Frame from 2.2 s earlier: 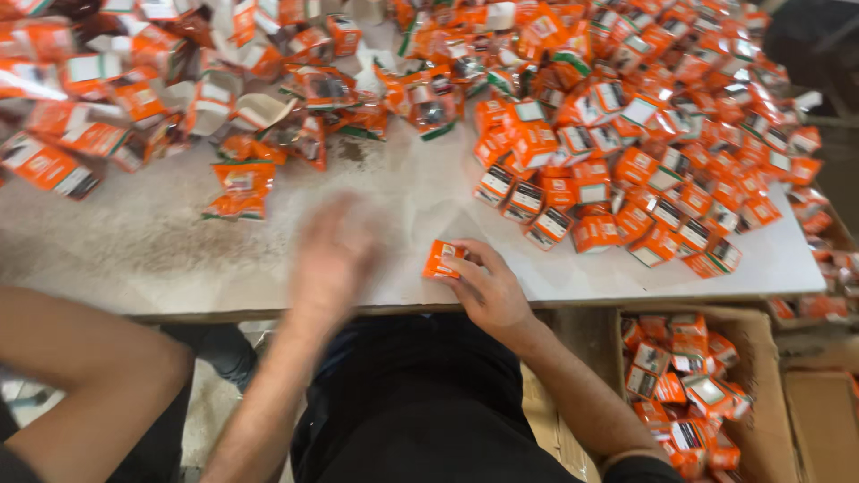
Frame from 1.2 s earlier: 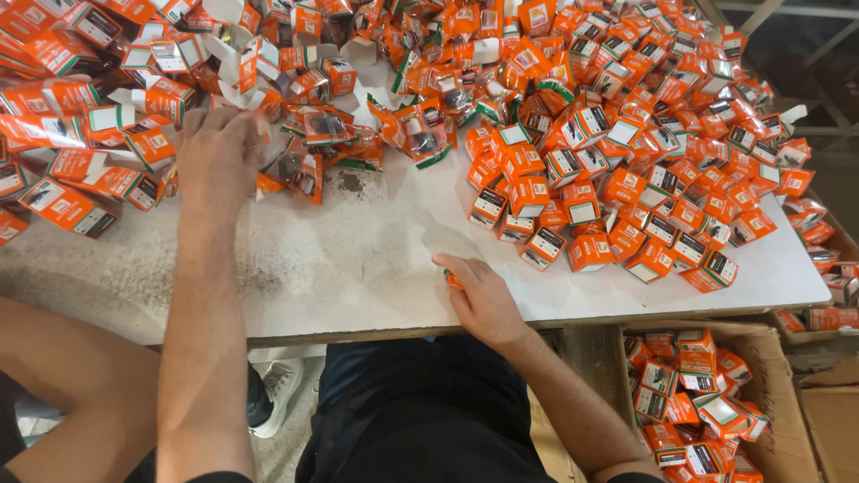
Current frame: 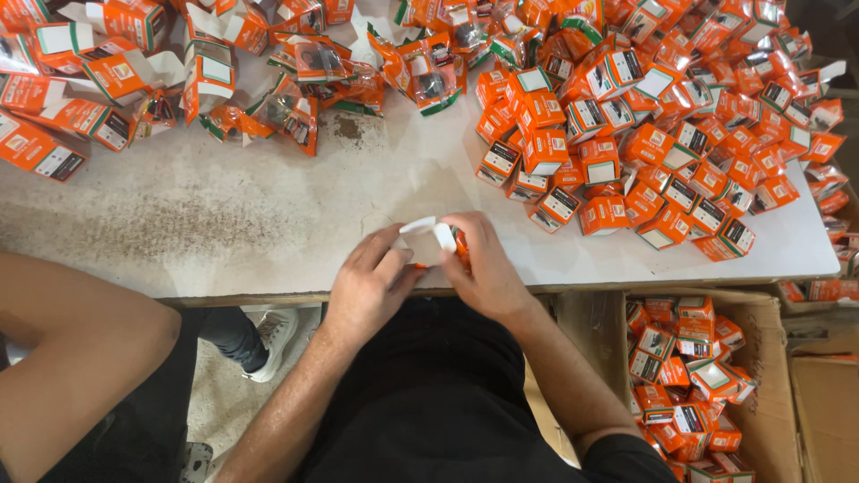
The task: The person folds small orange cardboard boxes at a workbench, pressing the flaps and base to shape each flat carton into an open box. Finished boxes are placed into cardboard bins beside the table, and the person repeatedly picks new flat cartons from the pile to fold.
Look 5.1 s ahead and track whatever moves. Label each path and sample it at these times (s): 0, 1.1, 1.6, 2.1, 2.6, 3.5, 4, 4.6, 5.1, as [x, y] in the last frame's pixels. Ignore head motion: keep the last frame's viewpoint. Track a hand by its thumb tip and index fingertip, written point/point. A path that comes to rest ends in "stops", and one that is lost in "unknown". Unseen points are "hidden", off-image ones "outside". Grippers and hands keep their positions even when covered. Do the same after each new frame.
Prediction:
orange plastic parts pouch: [460, 247] [425, 242] [423, 246] [428, 241] hidden hidden hidden hidden hidden
small orange carton: [424, 246] [431, 240] [426, 243] [430, 238] [419, 241] [427, 251] [416, 249] [578, 193] [565, 171]
orange plastic parts pouch: [287, 113] [287, 113] [287, 113] [287, 113] [287, 113] [287, 113] [287, 113] [299, 119] [379, 168]
left hand: [418, 269]/[404, 252] [419, 271]/[415, 226] [422, 276]/[419, 235] [425, 265]/[423, 243] [423, 267]/[413, 247] [420, 269]/[402, 242] [414, 268]/[411, 262] [354, 173]/[338, 154] [381, 204]/[392, 182]
right hand: [447, 254]/[450, 214] [454, 265]/[434, 246] [442, 260]/[438, 243] [451, 270]/[462, 244] [439, 268]/[429, 246] [427, 268]/[425, 239] [433, 270]/[422, 253] [572, 212]/[596, 190] [419, 233]/[422, 187]

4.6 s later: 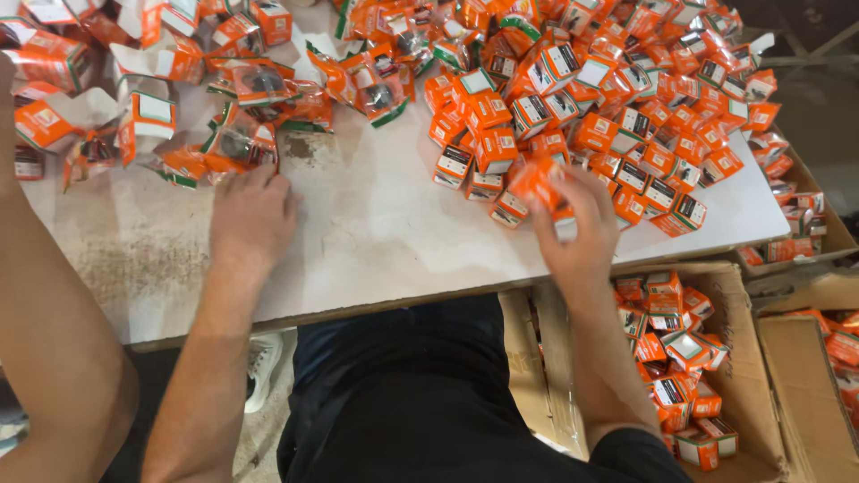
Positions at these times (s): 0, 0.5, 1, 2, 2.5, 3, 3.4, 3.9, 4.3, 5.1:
small orange carton: [537, 182] [521, 163] stops
orange plastic parts pouch: [244, 140] [333, 180] [390, 249] [415, 250] [429, 250] [426, 240] [436, 235] [391, 250] [390, 258] hidden
small orange carton: [146, 119] [146, 119] [129, 72] [393, 266] [392, 264] [386, 249] stops
left hand: [310, 188]/[292, 171] [340, 216]/[349, 193] [233, 98]/[186, 49] [362, 286]/[374, 262] [387, 289]/[375, 269] [394, 270]/[385, 228] [392, 278]/[391, 222] [393, 278]/[389, 234] [397, 280]/[388, 242] [395, 273]/[382, 255]
right hand: [533, 202]/[553, 178] [383, 241]/[380, 195] [389, 259]/[382, 239] [416, 251]/[409, 236] [418, 242]/[418, 233] [440, 269]/[435, 226] [470, 245]/[459, 231] [415, 270]/[396, 252] [401, 248]/[395, 235] [405, 266]/[396, 244]

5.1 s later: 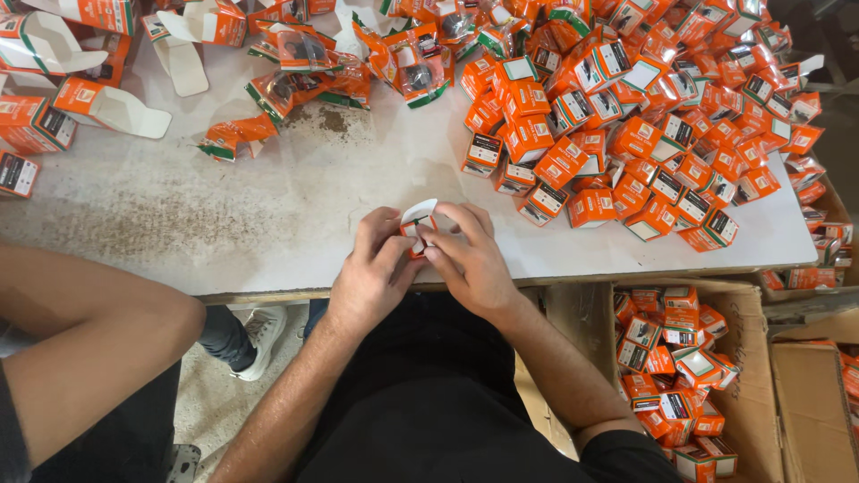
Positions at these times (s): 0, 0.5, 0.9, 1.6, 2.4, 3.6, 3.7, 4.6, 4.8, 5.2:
small orange carton: [419, 231] [428, 242] [426, 241] [488, 192] stops
orange plastic parts pouch: [238, 136] [238, 136] [238, 136] [311, 145] [440, 252] [450, 231] [447, 236] [430, 236] [430, 240] [424, 244]
small orange carton: [209, 23] [209, 23] [209, 23] [209, 23] [339, 114] [415, 235] [414, 236] [420, 233] stops
left hand: [420, 260]/[410, 240] [420, 265]/[405, 238] [422, 267]/[417, 243] [324, 146]/[330, 104] [343, 119]/[339, 104] [379, 259]/[389, 235] [388, 262]/[389, 240] [421, 264]/[420, 216] [422, 260]/[418, 228] [426, 263]/[422, 229]
right hand: [430, 254]/[424, 231] [431, 261]/[428, 235] [431, 256]/[431, 238] [456, 209]/[457, 177] [429, 245]/[409, 219] [437, 222]/[432, 209] [436, 220]/[431, 208] [438, 259]/[418, 235] [447, 252]/[443, 231] [434, 255]/[432, 225]

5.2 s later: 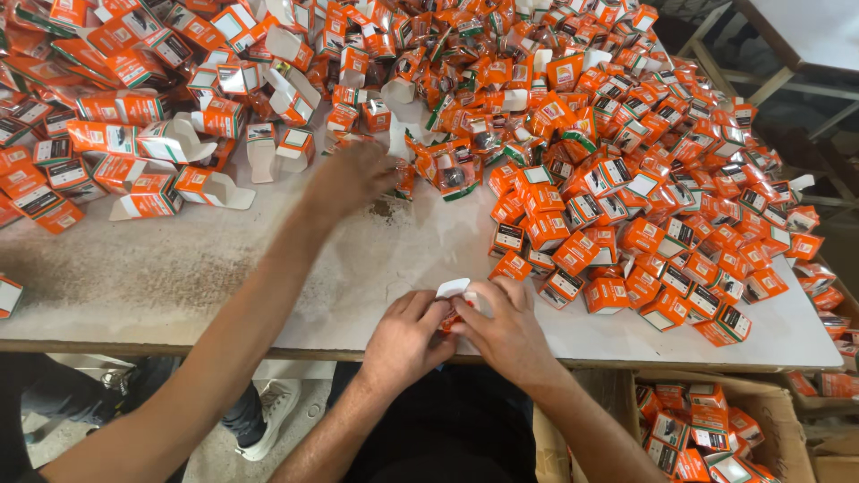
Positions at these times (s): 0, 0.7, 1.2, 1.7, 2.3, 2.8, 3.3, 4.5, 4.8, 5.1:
small orange carton: [451, 309] [450, 308] [451, 318] [452, 321] [492, 305] [512, 280] stops
orange plastic parts pouch: [346, 184] [346, 184] [346, 184] [346, 184] [346, 184] [415, 289] [442, 303] [489, 322] [503, 328] [445, 308]
small orange carton: [295, 148] [295, 148] [295, 148] [295, 148] [295, 148] [295, 148] [330, 196] [446, 306] [445, 304] [439, 297]
left hand: [451, 338]/[449, 304] [444, 338]/[446, 317] [443, 338]/[433, 322] [444, 340]/[433, 305] [438, 314]/[452, 275] [441, 269]/[454, 248] [337, 174]/[337, 155] [443, 329]/[437, 296] [441, 329]/[444, 287] [439, 335]/[437, 277]
right hand: [458, 331]/[459, 301] [460, 334]/[470, 297] [452, 347]/[453, 312] [453, 333]/[455, 311] [485, 326]/[492, 308] [431, 330]/[436, 284] [442, 309]/[433, 279] [456, 326]/[467, 288] [481, 341]/[521, 311] [432, 317]/[452, 291]

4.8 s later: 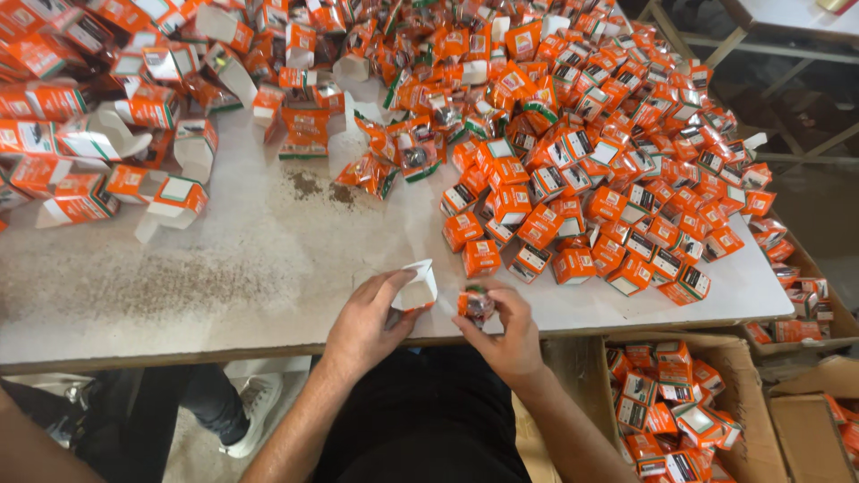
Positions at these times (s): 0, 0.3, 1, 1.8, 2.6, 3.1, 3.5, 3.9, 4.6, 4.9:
orange plastic parts pouch: [475, 306] [416, 291] [416, 299] [421, 291] [415, 295] hidden hidden hidden hidden hidden
left hand: [413, 313]/[412, 271] [412, 319]/[405, 261] [413, 319]/[411, 283] [413, 319]/[414, 281] [412, 315]/[405, 290] [414, 314]/[414, 290] [411, 300]/[400, 280] [419, 297]/[422, 273] [403, 314]/[408, 288] [399, 313]/[407, 295]
right hand: [453, 321]/[491, 288] [402, 302]/[420, 274] [427, 306]/[418, 281] [422, 293]/[425, 270] [420, 292]/[422, 286] [419, 282]/[419, 276] [421, 305]/[414, 289] [423, 310]/[410, 286] stops

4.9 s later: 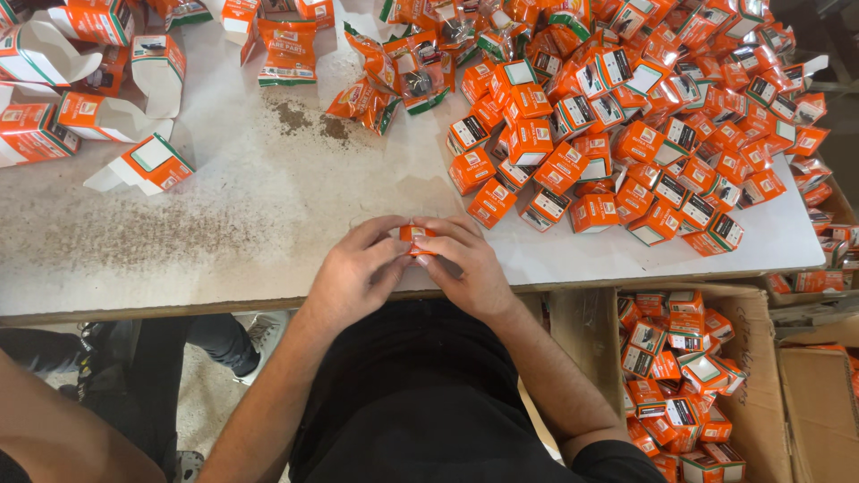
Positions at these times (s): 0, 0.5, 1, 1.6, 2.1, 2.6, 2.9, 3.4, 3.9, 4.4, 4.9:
small orange carton: [417, 240] [455, 198] [475, 175] stops
small orange carton: [152, 164] [152, 164] [313, 197] [321, 221] [428, 248] [421, 252] [415, 241] [411, 244] [416, 236] [425, 235] [423, 236]
orange plastic parts pouch: [362, 105] [362, 105] [362, 105] [400, 226] [460, 246] [462, 246] [463, 247] [418, 239] [415, 248] [429, 248] hidden
left hand: [402, 263]/[411, 245] [304, 206]/[301, 164] [330, 215]/[307, 161] [346, 247]/[296, 213] [424, 283]/[428, 246] [426, 276]/[406, 261] [412, 264]/[406, 220] [413, 268]/[408, 214] [415, 272]/[409, 234] [415, 271]/[418, 243] [424, 269]/[419, 245]
right hand: [424, 263]/[416, 240] [458, 217]/[463, 197] [365, 216]/[356, 176] [387, 225]/[388, 216] [445, 238]/[454, 211] [443, 225]/[442, 212] [454, 255]/[462, 237] [434, 250]/[429, 230] [428, 263]/[424, 231] [422, 266]/[432, 222] [433, 256]/[423, 233]

